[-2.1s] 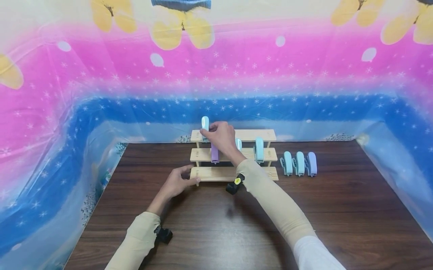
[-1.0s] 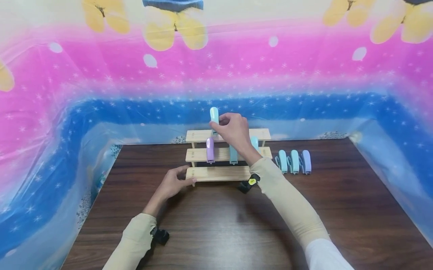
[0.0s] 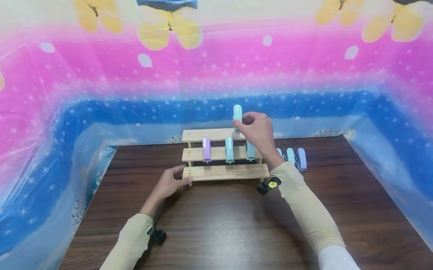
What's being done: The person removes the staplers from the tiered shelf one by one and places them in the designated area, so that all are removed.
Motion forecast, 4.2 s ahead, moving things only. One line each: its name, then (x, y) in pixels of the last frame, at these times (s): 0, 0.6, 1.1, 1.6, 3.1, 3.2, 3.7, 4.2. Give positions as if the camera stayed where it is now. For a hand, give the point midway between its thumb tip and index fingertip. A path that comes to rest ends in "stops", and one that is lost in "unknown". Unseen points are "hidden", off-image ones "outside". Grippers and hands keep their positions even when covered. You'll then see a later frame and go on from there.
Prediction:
mint green stapler: (237, 116) (257, 118) (276, 122) (296, 128) (315, 152) (314, 153) (313, 157) (313, 158)
right hand: (231, 121) (250, 123) (267, 126) (286, 130) (308, 151) (307, 152) (306, 155) (306, 156)

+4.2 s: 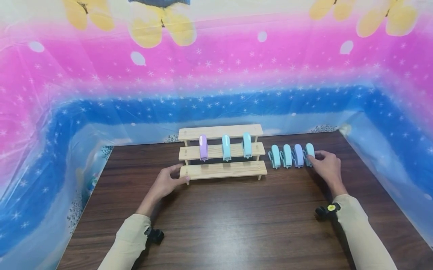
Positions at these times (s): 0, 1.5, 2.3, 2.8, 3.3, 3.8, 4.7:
mint green stapler: (247, 145) (247, 145) (247, 145) (247, 144) (247, 144) (247, 144) (262, 139)
right hand: (303, 153) (278, 138) (248, 141) (241, 143) (240, 144) (242, 145) (256, 139)

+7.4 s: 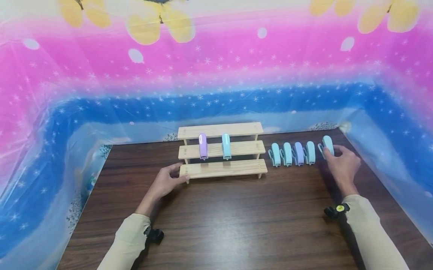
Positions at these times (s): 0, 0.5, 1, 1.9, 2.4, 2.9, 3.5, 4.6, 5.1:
right hand: (320, 146) (317, 148) (315, 150) (320, 146) (319, 139) (306, 134) (279, 135) (237, 139) (226, 144)

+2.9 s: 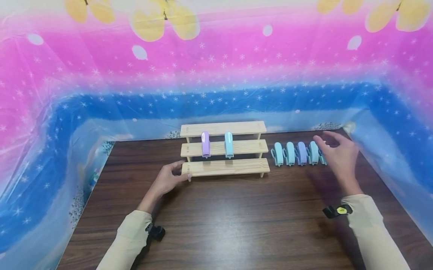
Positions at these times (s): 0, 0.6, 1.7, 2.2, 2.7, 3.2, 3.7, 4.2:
right hand: (310, 134) (282, 134) (240, 138) (229, 143) (225, 144) (224, 145) (224, 145) (228, 145)

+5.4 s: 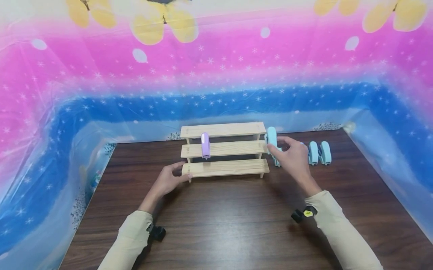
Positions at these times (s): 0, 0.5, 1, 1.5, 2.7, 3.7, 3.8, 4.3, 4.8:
mint green stapler: (271, 140) (291, 139) (315, 140) (336, 138) (340, 150) (337, 152) stops
right hand: (264, 141) (284, 141) (306, 142) (326, 141) (332, 151) (330, 152) (330, 151) (324, 140) (303, 135)

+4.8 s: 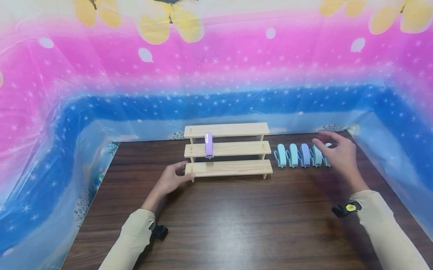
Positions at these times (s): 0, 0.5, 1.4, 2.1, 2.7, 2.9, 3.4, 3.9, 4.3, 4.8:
purple stapler: (209, 145) (209, 145) (209, 145) (209, 145) (209, 145) (209, 145) (208, 144) (208, 144) (211, 145) (219, 145)
right hand: (307, 136) (274, 142) (229, 145) (213, 146) (207, 146) (206, 146) (204, 147) (205, 147) (207, 148) (215, 148)

